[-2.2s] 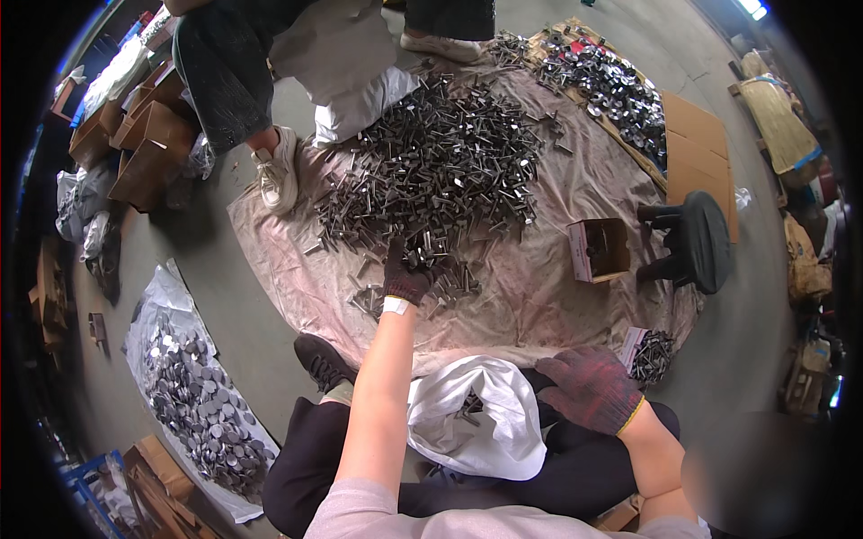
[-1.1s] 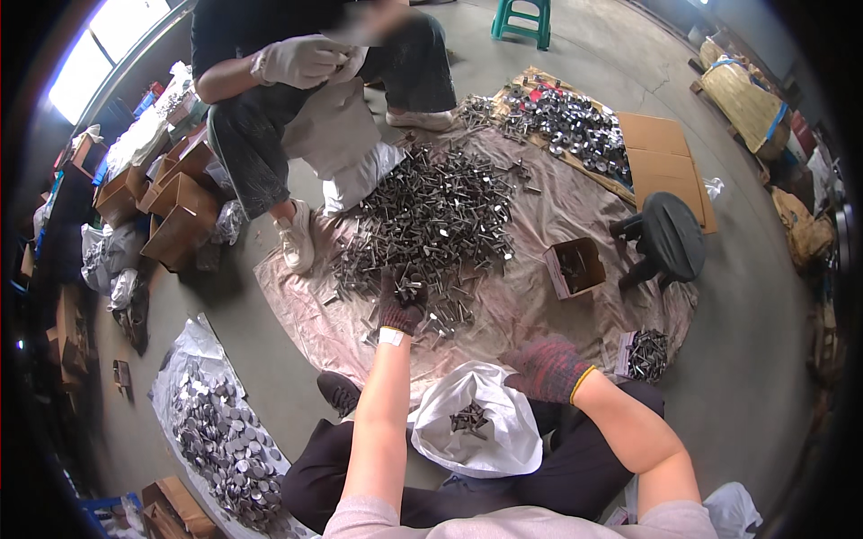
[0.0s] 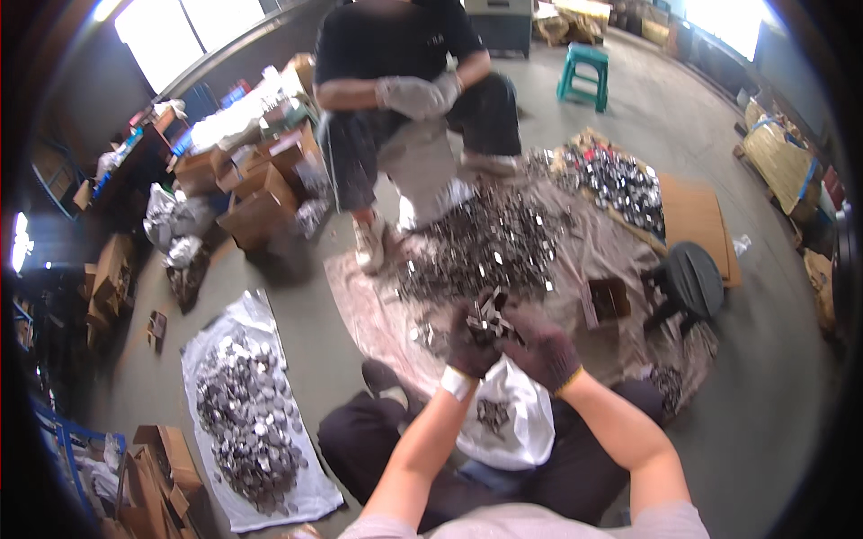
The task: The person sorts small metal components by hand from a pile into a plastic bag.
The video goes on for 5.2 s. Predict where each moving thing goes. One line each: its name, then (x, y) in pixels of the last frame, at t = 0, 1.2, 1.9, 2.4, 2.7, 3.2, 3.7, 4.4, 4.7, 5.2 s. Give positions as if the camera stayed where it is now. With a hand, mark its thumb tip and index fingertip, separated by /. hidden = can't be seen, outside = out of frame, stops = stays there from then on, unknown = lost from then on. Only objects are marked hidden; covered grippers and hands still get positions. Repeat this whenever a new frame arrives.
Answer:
handful of T-shaped metal parts: (487, 318) (476, 369) (471, 382) (472, 393) (473, 397) (474, 401) (476, 402) (490, 411) (483, 408) (481, 407)
left hand: (458, 302)/(491, 289) (442, 350)/(477, 329) (429, 357)/(478, 331) (428, 372)/(481, 350) (426, 378)/(479, 354) (431, 376)/(485, 355) (433, 377)/(486, 357) (452, 381)/(515, 370) (443, 381)/(501, 365) (445, 383)/(498, 364)
right hand: (507, 345)/(509, 312) (501, 383)/(498, 369) (484, 411)/(483, 396) (518, 366)/(520, 348) (511, 392)/(518, 383) (516, 383)/(524, 371) (526, 369)/(529, 361) (523, 377)/(519, 371) (530, 375)/(532, 370) (522, 383)/(523, 380)

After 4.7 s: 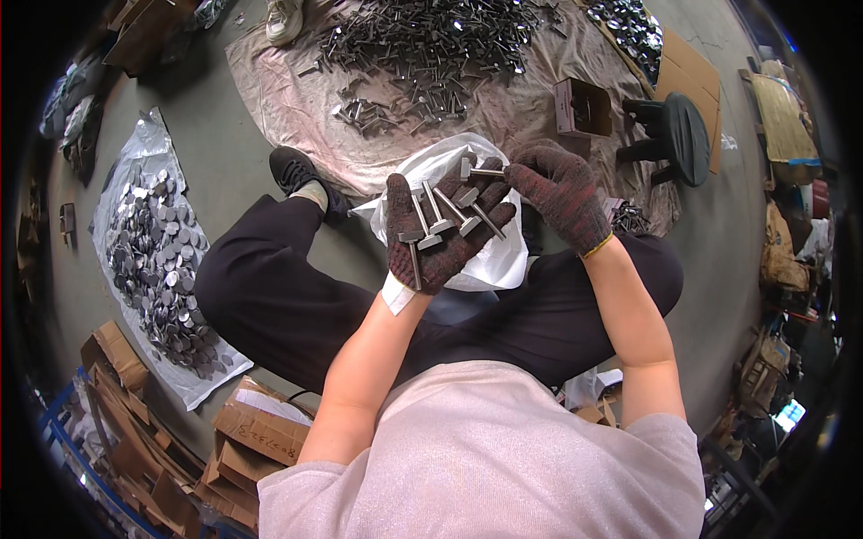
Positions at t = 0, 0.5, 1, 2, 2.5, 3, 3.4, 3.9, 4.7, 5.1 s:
handful of T-shaped metal parts: (444, 214) (442, 213) (443, 211) (445, 206) (435, 205) (450, 172) (467, 190) (473, 193) (469, 199) (470, 202)
single T-shaped metal part: hidden hidden hidden hidden hidden (418, 163) (437, 185) (446, 190) (445, 196) (446, 199)
left hand: (385, 171)/(473, 153) (389, 173)/(470, 151) (394, 177)/(457, 155) (399, 169)/(462, 145) (385, 169)/(447, 144) (406, 149)/(393, 117) (350, 185)/(367, 179) (382, 191)/(395, 190) (440, 221)/(428, 203) (435, 220)/(426, 208)
right hand: (513, 176)/(514, 169) (503, 185)/(501, 180) (508, 172)/(513, 162) (515, 168)/(513, 153) (475, 170)/(480, 143) (525, 144)/(458, 122) (538, 165)/(463, 143) (544, 173)/(469, 150) (538, 176)/(464, 158) (537, 177)/(462, 160)

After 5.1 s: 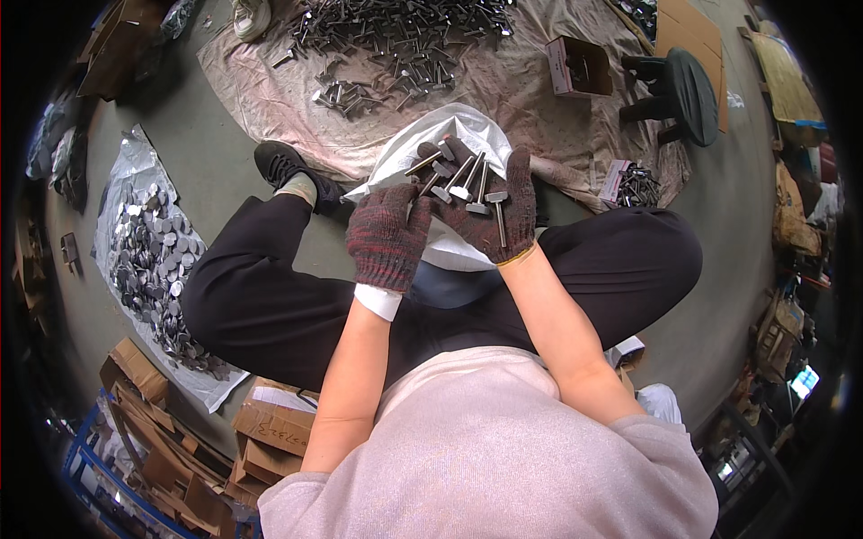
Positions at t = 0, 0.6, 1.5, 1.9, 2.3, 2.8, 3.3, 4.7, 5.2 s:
handful of T-shaped metal parts: (347, 97) (347, 97) (347, 97) (347, 97) (347, 97) (347, 97) (347, 97) (345, 89) (368, 54)
single T-shaped metal part: (433, 179) (423, 182) (427, 179) (773, 210) (646, 230) (644, 201) hidden hidden hidden
left hand: (425, 202)/(414, 190) (405, 201)/(402, 189) (412, 201)/(409, 189) (390, 169)/(392, 161) (373, 164)/(375, 162) (366, 177)/(366, 173) (344, 105)/(343, 104) (360, 95)/(348, 91) (346, 41)/(355, 34)
right hand: (531, 146)/(447, 135) (534, 149)/(450, 139) (437, 190)/(426, 186) (748, 203)/(744, 180) (646, 231)/(643, 231) (646, 206)/(650, 205) (700, 213)/(703, 205) (538, 146)/(531, 113) (538, 153)/(532, 120)

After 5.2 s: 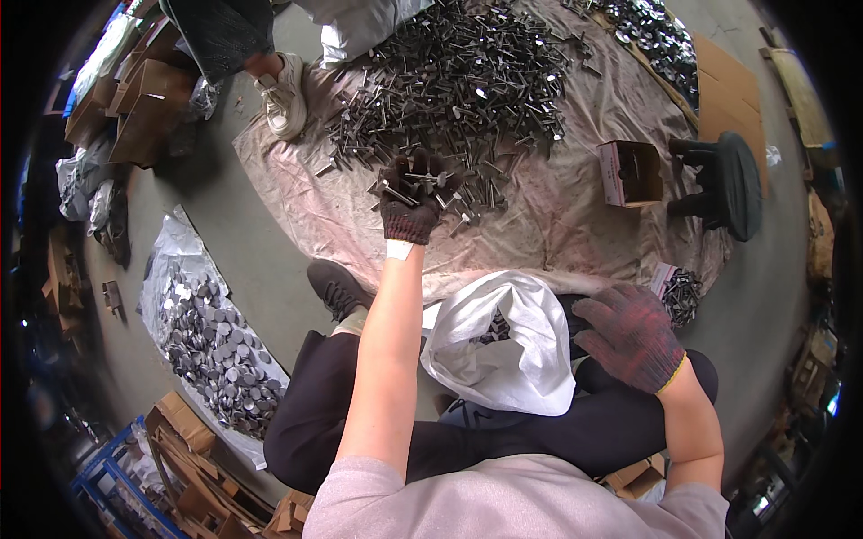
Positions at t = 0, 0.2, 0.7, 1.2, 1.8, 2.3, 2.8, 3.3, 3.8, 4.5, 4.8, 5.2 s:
handful of T-shaped metal parts: (417, 183) (413, 179) (436, 205) (472, 353) (468, 397) (473, 391) (469, 397) (469, 404) (476, 417) (491, 420) (488, 418) (483, 416)
left hand: (392, 166)/(400, 157) (384, 157)/(399, 148) (377, 183)/(422, 159) (401, 331)/(444, 303) (411, 383)/(452, 342) (414, 372)/(463, 335) (413, 380)/(456, 339) (411, 386)/(458, 345) (426, 392)/(491, 359) (435, 386)/(515, 360) (434, 388)/(506, 362) (428, 387)/(500, 358)
right hand: (587, 341)/(585, 308) (584, 345)/(582, 314) (581, 338)/(583, 309) (531, 358)/(537, 321) (525, 392)/(517, 386) (493, 441)/(496, 430) (510, 428)/(517, 421) (517, 421)/(525, 409) (506, 414)/(510, 404) (531, 394)/(516, 389) (525, 396)/(518, 382) (520, 418)/(529, 406)

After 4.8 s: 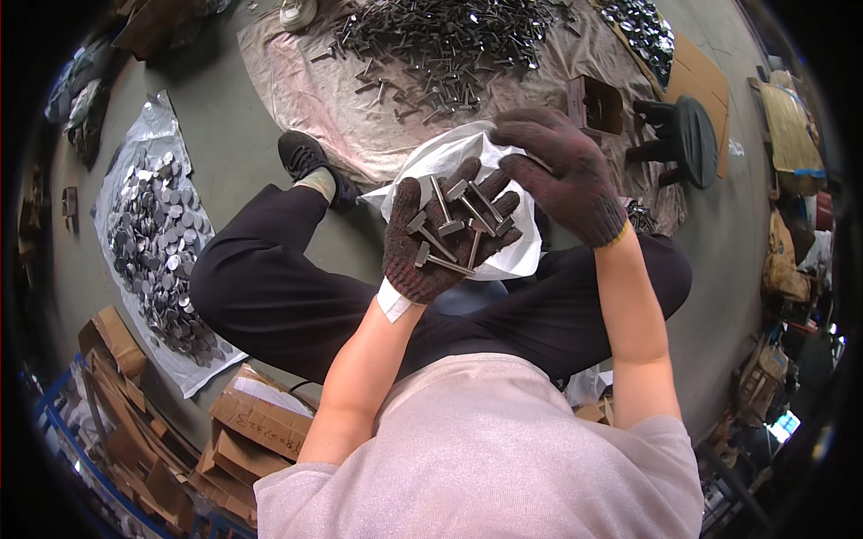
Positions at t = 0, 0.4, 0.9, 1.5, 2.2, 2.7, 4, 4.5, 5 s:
handful of T-shaped metal parts: (458, 222) (453, 220) (449, 218) (449, 217) (445, 208) (442, 209) (482, 203) stops
left hand: (406, 173)/(480, 160) (398, 175)/(475, 155) (388, 176)/(457, 152) (396, 180)/(461, 154) (402, 179)/(450, 148) (403, 178)/(448, 149) (401, 184)/(417, 186) (406, 188)/(419, 187) (448, 210)/(436, 180)
right hand: (504, 169)/(499, 143) (494, 220)/(506, 198) (505, 213)/(503, 208) (504, 200)/(507, 193) (534, 173)/(541, 154) (525, 178)/(532, 157) (540, 173)/(481, 154) (545, 175)/(481, 156) (540, 176)/(475, 163)

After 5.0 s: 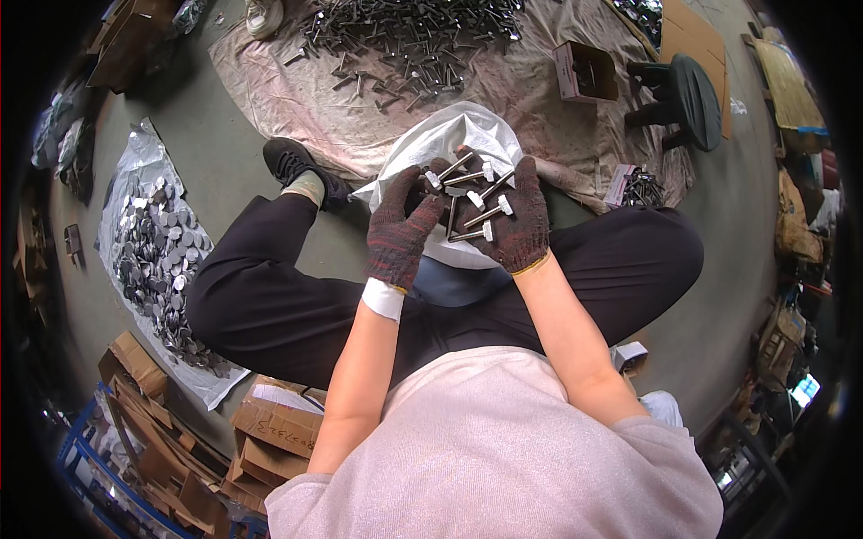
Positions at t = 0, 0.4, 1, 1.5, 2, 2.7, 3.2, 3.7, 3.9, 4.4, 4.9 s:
single T-shaped metal part: (448, 170) (444, 175) (440, 177) (453, 186) (736, 158) (654, 213) hidden hidden hidden hidden hidden
left hand: (435, 201)/(420, 171) (442, 202)/(428, 170) (438, 203)/(420, 182) (448, 205)/(436, 181) (388, 184)/(378, 169) (399, 177)/(392, 164) (400, 183)/(392, 170) (375, 143)/(367, 131) (340, 111)/(333, 103) (401, 108)/(411, 93) (437, 100)/(453, 84)
right hand: (529, 155)/(458, 149) (528, 155)/(457, 155) (519, 153)/(456, 158) (468, 163)/(456, 169) (749, 183)/(744, 168) (658, 216)/(655, 212) (650, 211)/(648, 214) (693, 198)/(689, 194) (710, 140)/(704, 129) (583, 161)/(579, 130) (592, 141)/(584, 103)

